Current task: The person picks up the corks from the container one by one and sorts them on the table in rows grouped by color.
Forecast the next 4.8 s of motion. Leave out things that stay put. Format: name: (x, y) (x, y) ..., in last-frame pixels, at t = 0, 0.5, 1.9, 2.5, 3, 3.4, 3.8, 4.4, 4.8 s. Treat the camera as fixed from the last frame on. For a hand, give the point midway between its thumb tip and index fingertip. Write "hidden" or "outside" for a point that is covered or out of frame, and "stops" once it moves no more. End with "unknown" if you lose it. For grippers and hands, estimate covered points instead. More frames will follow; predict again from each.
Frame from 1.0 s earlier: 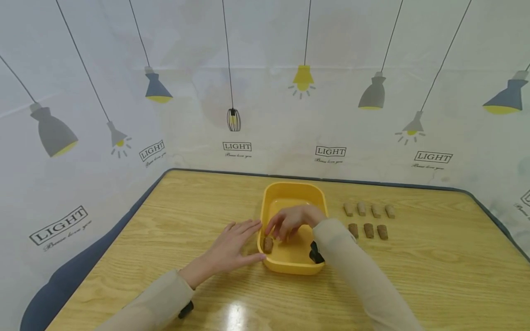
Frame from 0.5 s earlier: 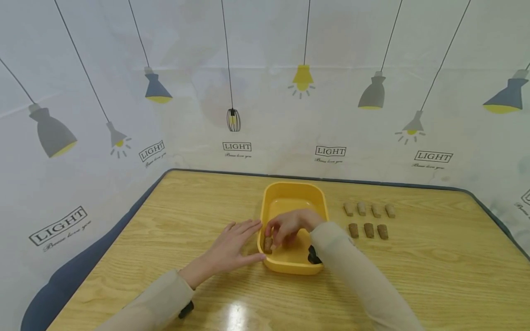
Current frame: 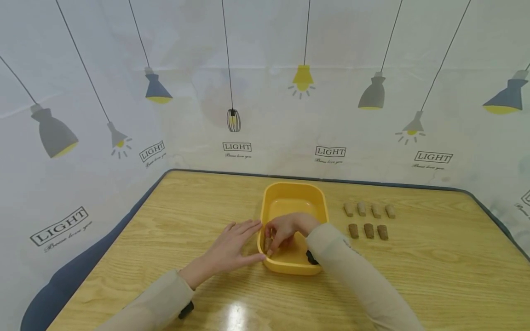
dark brown cork: (268, 244) (271, 241) (323, 204) (356, 219) (383, 230) (395, 237) stops
right hand: (269, 242) (272, 239) (321, 205) (352, 217) (377, 226) (389, 231) (391, 229) (396, 226) (394, 215)

